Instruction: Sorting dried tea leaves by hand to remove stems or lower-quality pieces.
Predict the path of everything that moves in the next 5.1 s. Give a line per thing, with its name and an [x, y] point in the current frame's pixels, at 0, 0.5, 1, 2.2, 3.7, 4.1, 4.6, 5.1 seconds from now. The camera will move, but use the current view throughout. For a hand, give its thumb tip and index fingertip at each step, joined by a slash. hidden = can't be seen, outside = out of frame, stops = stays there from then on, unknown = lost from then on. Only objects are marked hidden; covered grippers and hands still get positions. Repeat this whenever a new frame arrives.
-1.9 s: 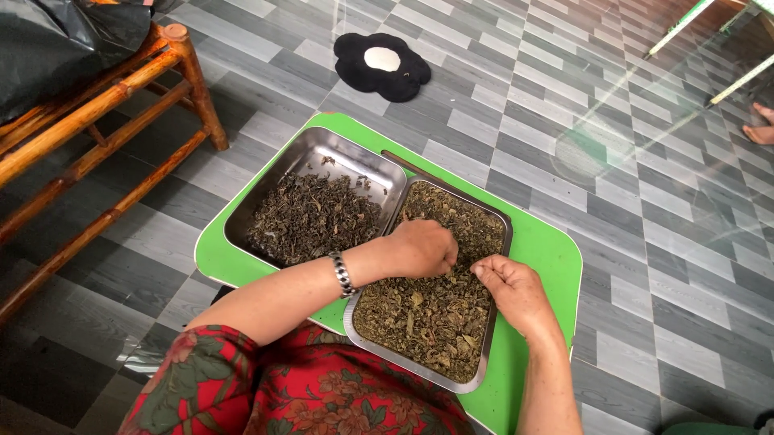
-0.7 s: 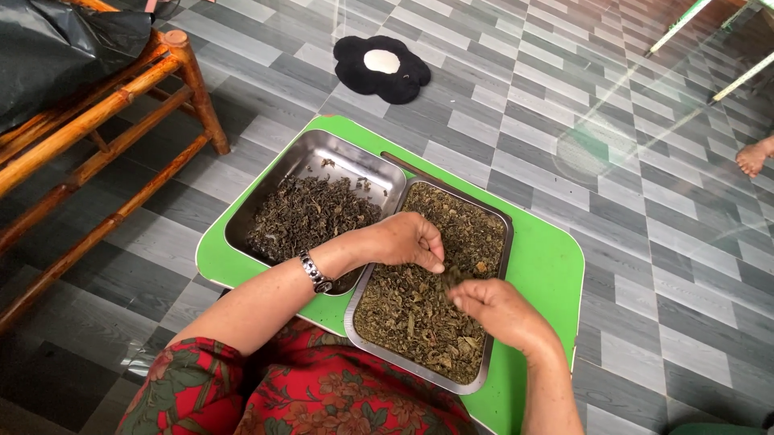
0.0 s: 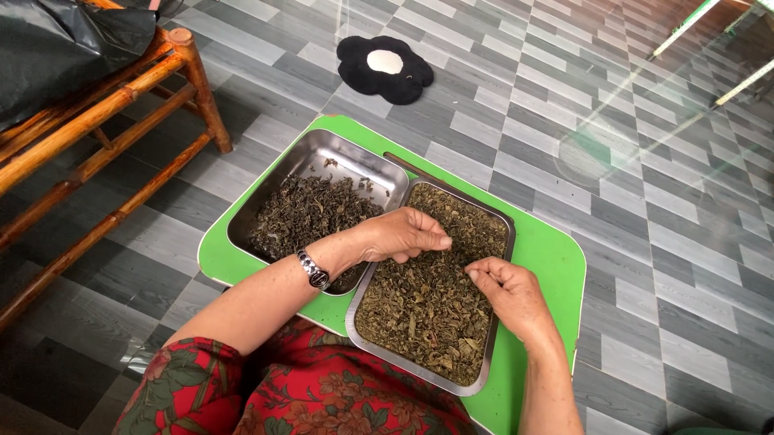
left hand: [448, 244]/[444, 248] [447, 245]/[444, 252] [445, 238]/[442, 248] [429, 202]/[442, 201] [404, 277]/[401, 270] [417, 241]/[413, 239] [426, 257]/[431, 250] [428, 273]/[434, 269]
right hand: [475, 270]/[465, 273] [473, 270]/[465, 270] [488, 275]/[480, 272] [466, 265]/[450, 262] [451, 281]/[445, 272] [469, 267]/[470, 250] [450, 270]/[449, 258] [471, 277]/[466, 270]

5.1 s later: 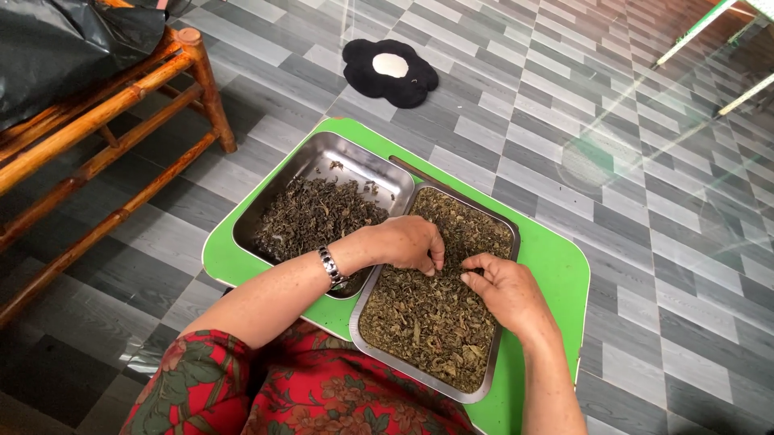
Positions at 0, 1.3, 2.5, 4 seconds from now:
left hand: [431, 276]/[436, 272] [426, 271]/[429, 267] [440, 240]/[437, 245] [432, 278]/[429, 274]
right hand: [474, 281]/[469, 273] [475, 256]/[468, 267] [450, 268]/[444, 265] [487, 253]/[478, 258]

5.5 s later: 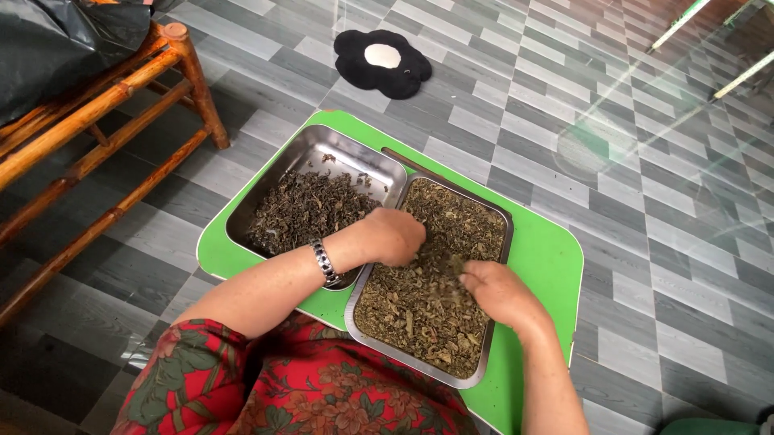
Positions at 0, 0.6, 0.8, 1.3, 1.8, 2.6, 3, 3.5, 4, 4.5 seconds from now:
small bunch of dark tea leaves: hidden hidden hidden [498, 252] [498, 247] [501, 253] [521, 265] [517, 265] [513, 265] [509, 264]
left hand: [402, 242]/[397, 252] [422, 214]/[413, 216] [420, 218]/[414, 218] [421, 216]/[417, 218] [435, 213]/[428, 219] [422, 219]/[416, 221] [450, 224]/[452, 228] [433, 241]/[430, 245] [446, 255]/[442, 257] [449, 239]/[445, 240]
right hand: [471, 280]/[462, 276] [454, 240]/[448, 233] [450, 247]/[444, 238] [491, 225]/[479, 225] [509, 219]/[487, 234] [504, 221]/[480, 233] [515, 235]/[502, 228] [459, 279]/[449, 267] [475, 254]/[474, 253] [497, 240]/[494, 235]

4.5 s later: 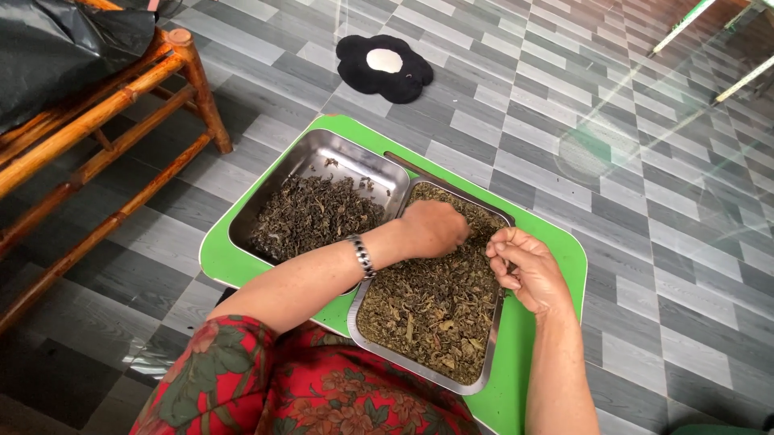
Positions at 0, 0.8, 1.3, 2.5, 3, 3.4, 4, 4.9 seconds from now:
left hand: [451, 242]/[447, 243] [465, 204]/[470, 210] [459, 212]/[463, 228] [431, 229]/[431, 233] [424, 244]/[424, 239] [455, 224]/[455, 239] [447, 198]/[460, 209] [415, 229]/[411, 230]
right hand: [499, 243]/[497, 239] [471, 272]/[463, 269] [472, 258]/[466, 263] [457, 278]/[450, 271] [480, 265]/[475, 261] [458, 277]/[453, 272] [494, 242]/[481, 238] [474, 264]/[468, 268]

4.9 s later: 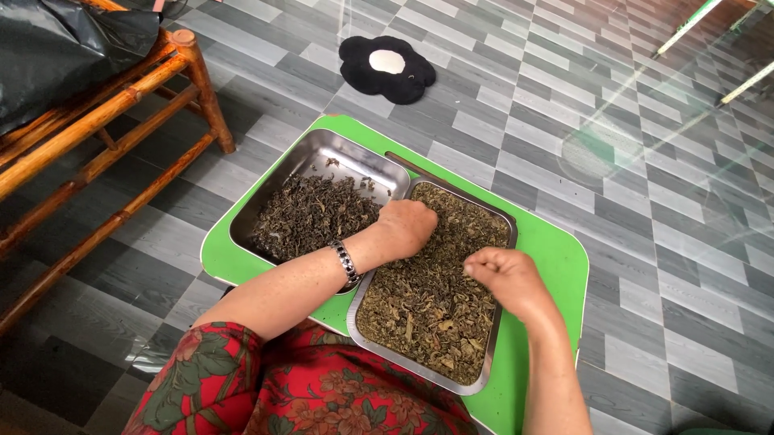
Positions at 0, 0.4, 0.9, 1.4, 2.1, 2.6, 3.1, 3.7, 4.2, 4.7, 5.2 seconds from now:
left hand: [413, 230]/[409, 230] [436, 224]/[435, 231] [440, 218]/[442, 225] [447, 214]/[444, 228] [457, 221]/[454, 234] [449, 196]/[456, 206] [436, 193]/[446, 202] [437, 270]/[439, 266] [447, 260]/[447, 261] [452, 230]/[450, 241] [451, 231]/[450, 243]
right hand: [472, 264]/[467, 268] [459, 271]/[454, 268] [482, 239]/[468, 244] [494, 229]/[475, 248] [470, 239]/[459, 248] [474, 249]/[473, 257] [446, 300]/[432, 300] [502, 249]/[485, 242] [501, 251]/[485, 244] [487, 270]/[478, 275] [488, 260]/[472, 258]

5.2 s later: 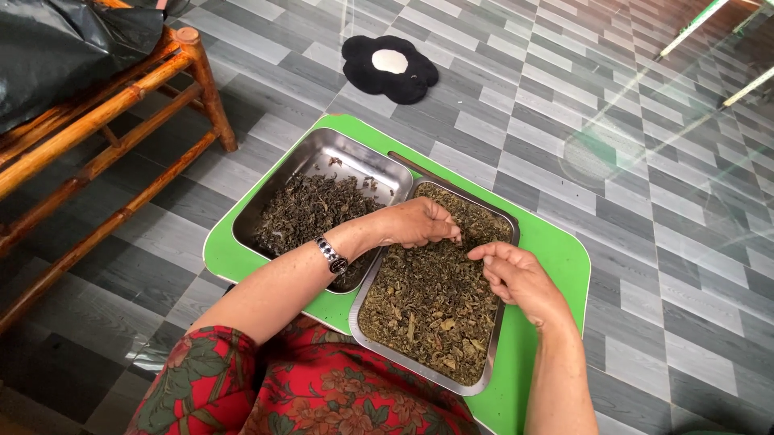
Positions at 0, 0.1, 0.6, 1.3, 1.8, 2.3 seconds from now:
left hand: [453, 230]/[451, 242] [453, 230]/[451, 243] [374, 174]/[380, 186] [345, 164]/[357, 164] [391, 209]/[395, 207] [401, 283]/[396, 257]
right hand: [490, 259]/[474, 257] [490, 259]/[474, 256] [469, 205]/[452, 202] [534, 293]/[527, 291] [511, 303]/[512, 310] [516, 266]/[505, 266]

